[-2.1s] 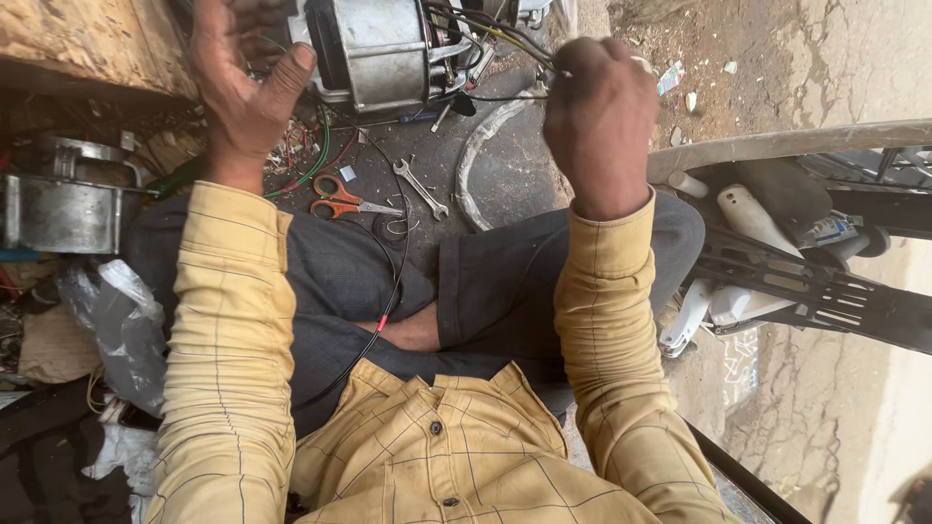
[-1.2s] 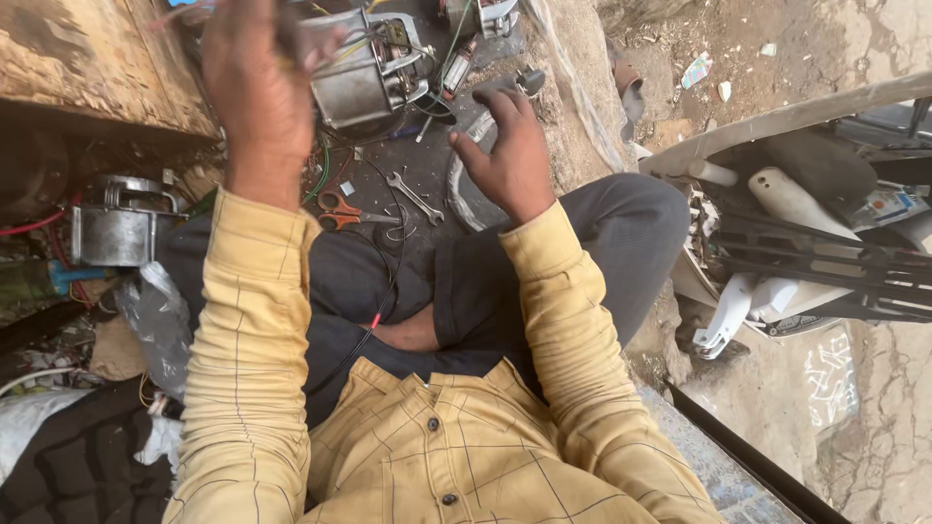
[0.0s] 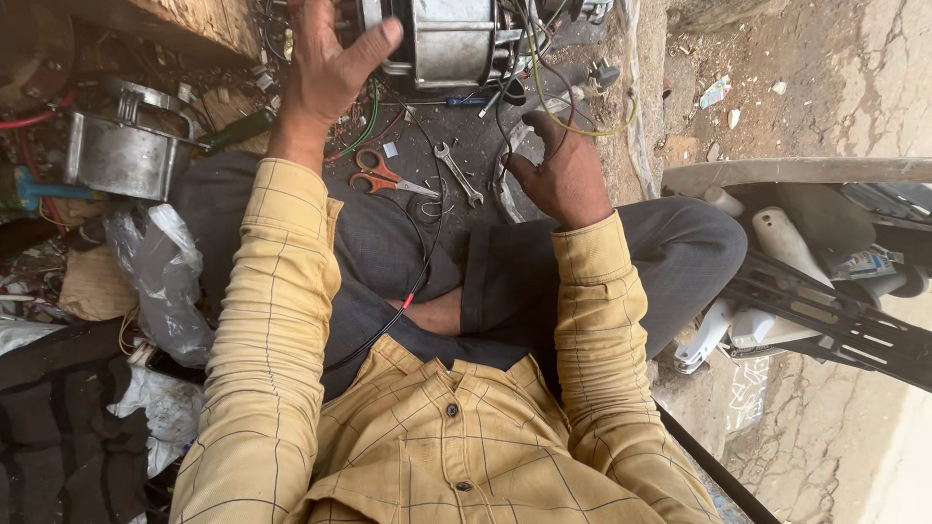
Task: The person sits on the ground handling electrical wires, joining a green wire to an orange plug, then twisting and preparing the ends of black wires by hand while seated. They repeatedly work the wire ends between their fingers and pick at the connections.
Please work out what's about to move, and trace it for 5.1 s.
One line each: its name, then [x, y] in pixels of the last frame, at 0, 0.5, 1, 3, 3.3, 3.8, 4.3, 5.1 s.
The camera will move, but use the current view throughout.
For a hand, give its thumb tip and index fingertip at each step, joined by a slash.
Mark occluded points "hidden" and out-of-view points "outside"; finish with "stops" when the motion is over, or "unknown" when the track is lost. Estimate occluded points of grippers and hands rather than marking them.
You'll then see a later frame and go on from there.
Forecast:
black twin wire with red tape: [408, 300] [408, 300] [411, 283] hidden hidden [410, 497] [539, 400] [458, 381]
green wire with orange plug: hidden hidden hidden hidden [431, 458] [367, 436] [454, 475] [513, 431]
left hand: [395, 32]/outside [303, 31]/[287, 60] [315, 363]/[307, 336] unknown
right hand: [510, 161]/[530, 119] [510, 190]/[529, 167] [435, 219]/[450, 183] outside [497, 371]/[513, 360] [481, 373]/[480, 364] [855, 269]/[835, 270] [592, 245]/[557, 258]

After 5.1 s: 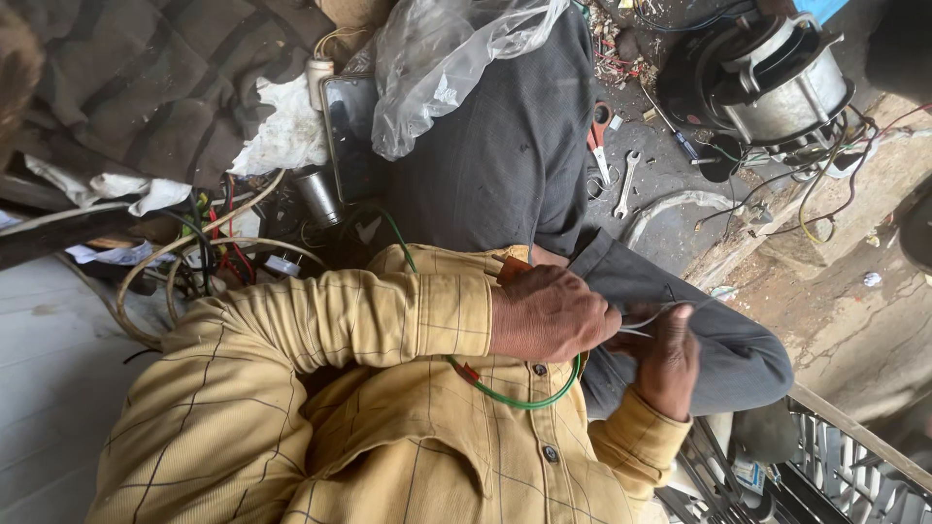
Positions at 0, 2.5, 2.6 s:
black twin wire with red tape: [636, 325] [596, 285] [601, 283]
green wire with orange plug: [517, 403] hidden outside
left hand: [578, 339]/[576, 326] [768, 7]/outside [732, 83]/[738, 56]
right hand: [699, 314]/[650, 303] [747, 325]/[716, 311] [744, 324]/[714, 309]

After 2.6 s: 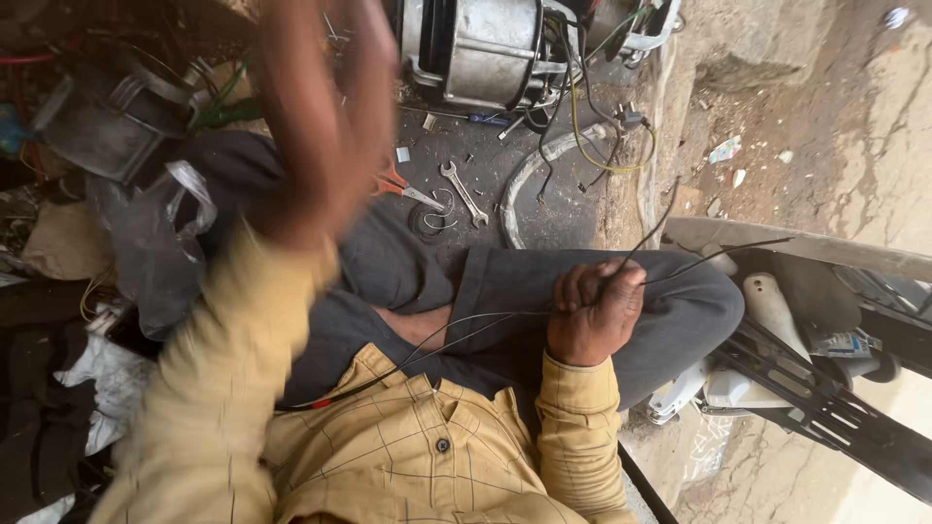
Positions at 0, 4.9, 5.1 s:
black twin wire with red tape: [466, 326] [397, 227] [390, 300]
right hand: [637, 276]/[600, 276] [538, 204]/[528, 204] [536, 205]/[527, 201]

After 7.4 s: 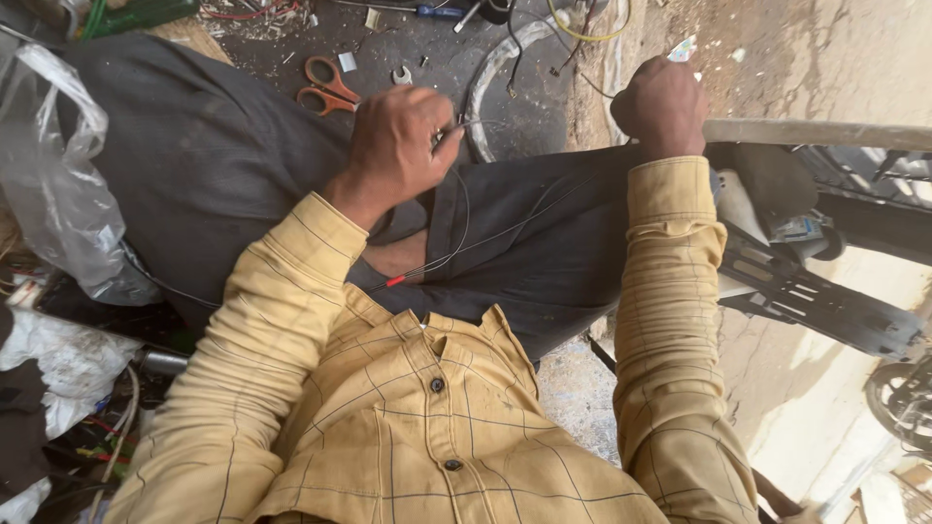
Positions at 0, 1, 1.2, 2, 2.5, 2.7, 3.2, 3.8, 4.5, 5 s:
black twin wire with red tape: [425, 268] [423, 263] [422, 263] [421, 262] [422, 261] [422, 259] [422, 260] [422, 262] [422, 257] [412, 234]
left hand: [461, 132]/[437, 128] [467, 105]/[444, 109] [468, 106]/[445, 109] [466, 103]/[441, 107] [465, 99]/[443, 105] [467, 100]/[445, 105] [469, 102]/[446, 106] [490, 89]/[470, 94] [464, 86]/[445, 96] outside
right hand: [648, 74]/[645, 92] [626, 84]/[632, 79] [629, 84]/[632, 81] [627, 85]/[632, 80] [627, 82]/[633, 77] [626, 83]/[633, 78] [624, 83]/[631, 75] [622, 88]/[624, 82] [611, 81]/[613, 80] [603, 74]/[600, 78]

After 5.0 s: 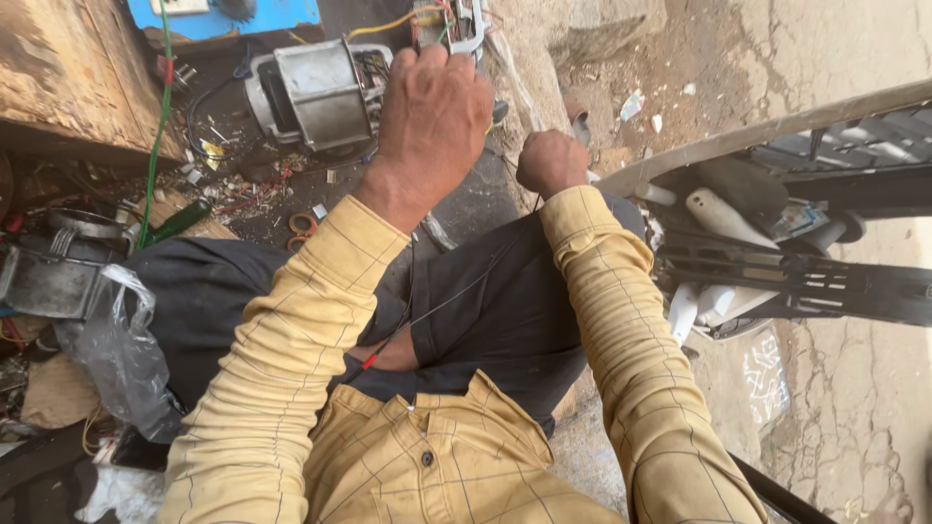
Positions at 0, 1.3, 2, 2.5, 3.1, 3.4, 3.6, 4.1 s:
black twin wire with red tape: [400, 330] [382, 350] [396, 340] [398, 343] [393, 338] [396, 332] stops
left hand: [477, 98]/[466, 110] [236, 205]/[242, 203] [368, 224]/[366, 221] [340, 210]/[342, 207] [375, 233]/[383, 229] [382, 236]/[391, 228] [383, 232]/[393, 222] [386, 237]/[394, 234]
right hand: [535, 154]/[536, 156] [554, 232]/[546, 226] [370, 244]/[374, 240] [373, 239]/[375, 220] [388, 236]/[371, 212] [392, 232]/[377, 227] [392, 218]/[380, 215] [396, 214]/[384, 218]

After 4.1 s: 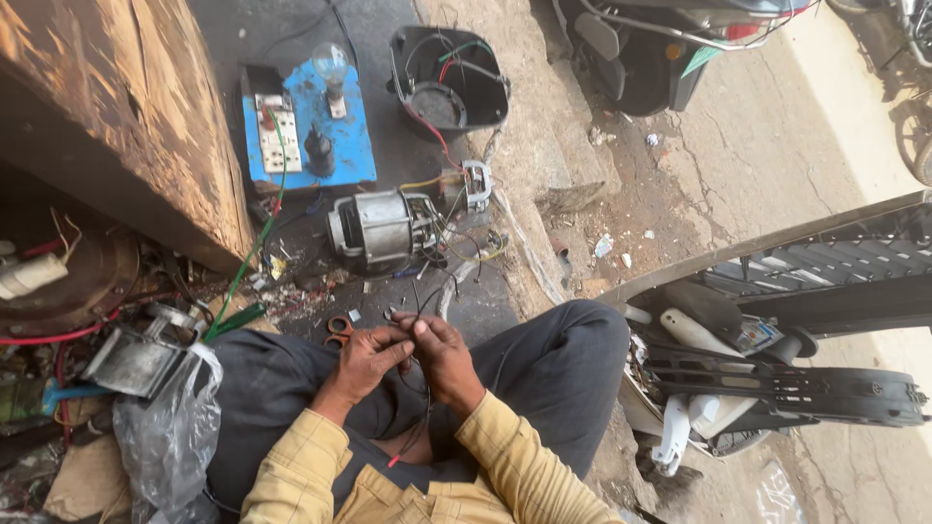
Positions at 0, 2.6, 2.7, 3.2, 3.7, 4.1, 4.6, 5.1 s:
left hand: [409, 346]/[415, 345] [309, 230]/[276, 211] [324, 269]/[266, 240] [344, 316]/[349, 312] [376, 317]/[381, 308] [403, 331]/[406, 321] [416, 343]/[410, 339] [415, 343]/[411, 339]
right hand: [422, 324]/[411, 328] [430, 349]/[415, 356] [427, 350]/[413, 356] [464, 321]/[461, 315] [493, 272]/[499, 267] [456, 323]/[458, 315] [453, 332]/[451, 326] [448, 334]/[446, 327]

